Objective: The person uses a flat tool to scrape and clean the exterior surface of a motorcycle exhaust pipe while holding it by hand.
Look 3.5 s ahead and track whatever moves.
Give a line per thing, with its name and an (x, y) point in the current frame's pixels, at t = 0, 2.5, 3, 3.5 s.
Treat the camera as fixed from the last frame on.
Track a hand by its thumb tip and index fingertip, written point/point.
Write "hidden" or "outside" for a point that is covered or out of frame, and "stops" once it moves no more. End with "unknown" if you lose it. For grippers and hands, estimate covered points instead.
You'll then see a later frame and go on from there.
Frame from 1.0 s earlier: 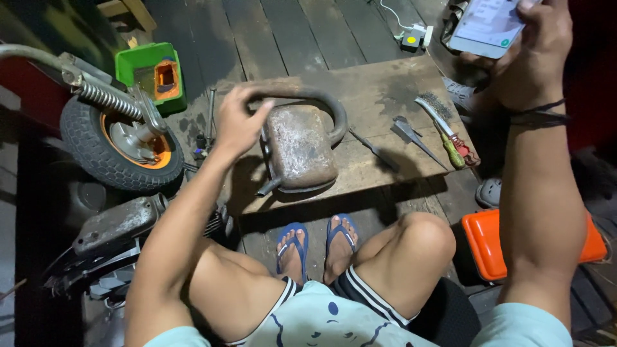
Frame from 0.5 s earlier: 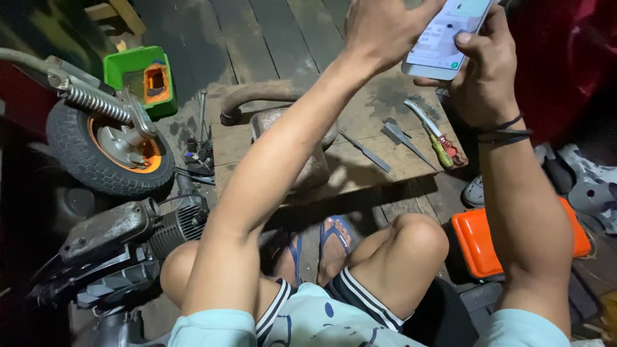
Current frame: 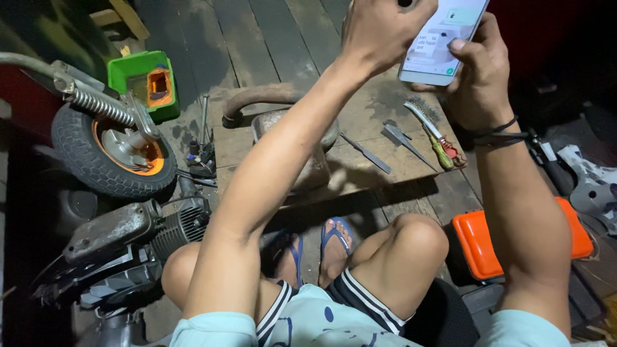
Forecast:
smartphone: (440, 40) (505, 20) (503, 20) (500, 20)
left hand: outside/(409, 8) (256, 157)/(253, 145) stops
right hand: (453, 42)/(458, 21) (592, 52)/(585, 43) unknown

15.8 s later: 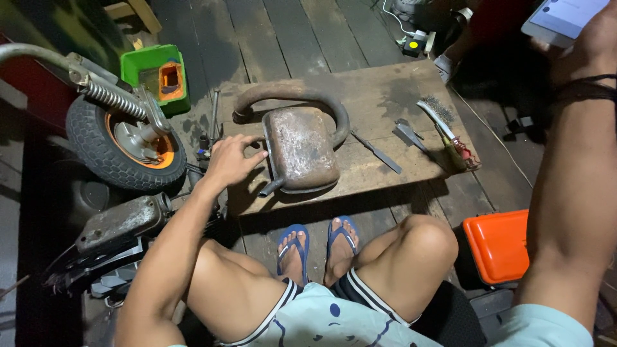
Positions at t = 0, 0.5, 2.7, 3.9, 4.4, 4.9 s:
left hand: (264, 155)/(262, 142) (281, 140)/(277, 129) outside (313, 29)/(315, 6) unknown

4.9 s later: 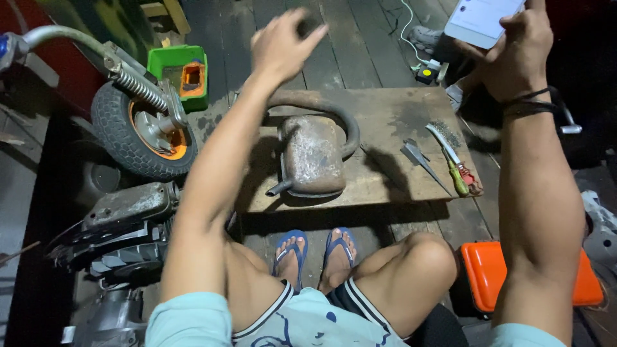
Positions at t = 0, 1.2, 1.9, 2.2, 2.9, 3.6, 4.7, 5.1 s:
flat metal file: (384, 168) (384, 168) (377, 160) (391, 132) (339, 102) (333, 97) (324, 95) (331, 92)
left hand: (327, 28)/(309, 16) (237, 124)/(229, 122) (294, 162)/(276, 166) (297, 137)/(276, 128) (304, 134)/(281, 122) stops
right hand: (476, 43)/(505, 2) (478, 7)/(477, 2) (382, 165)/(384, 156) (399, 119)/(402, 121) (347, 97)/(352, 100) (335, 91)/(341, 99) (322, 91)/(327, 96) (332, 87)/(337, 93)

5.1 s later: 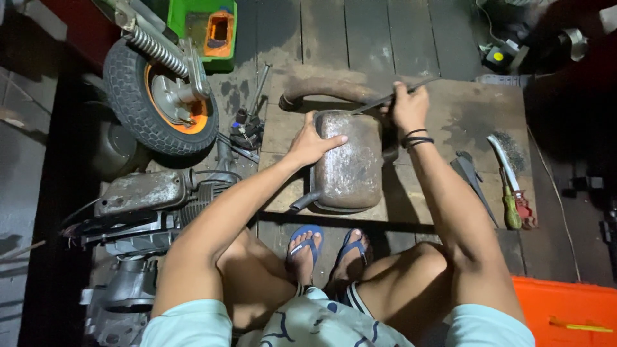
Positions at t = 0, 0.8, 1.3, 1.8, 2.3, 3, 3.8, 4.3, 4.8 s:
flat metal file: (390, 96) (366, 95) (358, 96) (352, 90) (376, 95) (382, 99) (381, 96) (378, 97) (384, 105)
left hand: (346, 140)/(320, 114) (346, 141)/(319, 114) (346, 141)/(320, 113) (345, 140)/(319, 112) (345, 140)/(319, 113) (341, 147)/(316, 112) stops
right hand: (390, 83)/(394, 91) (367, 79)/(376, 84) (370, 78)/(375, 83) (359, 78)/(363, 82) (388, 81)/(393, 84) (394, 84)/(397, 87) (390, 81)/(392, 87) (388, 79)/(390, 85) (389, 87)/(397, 100)

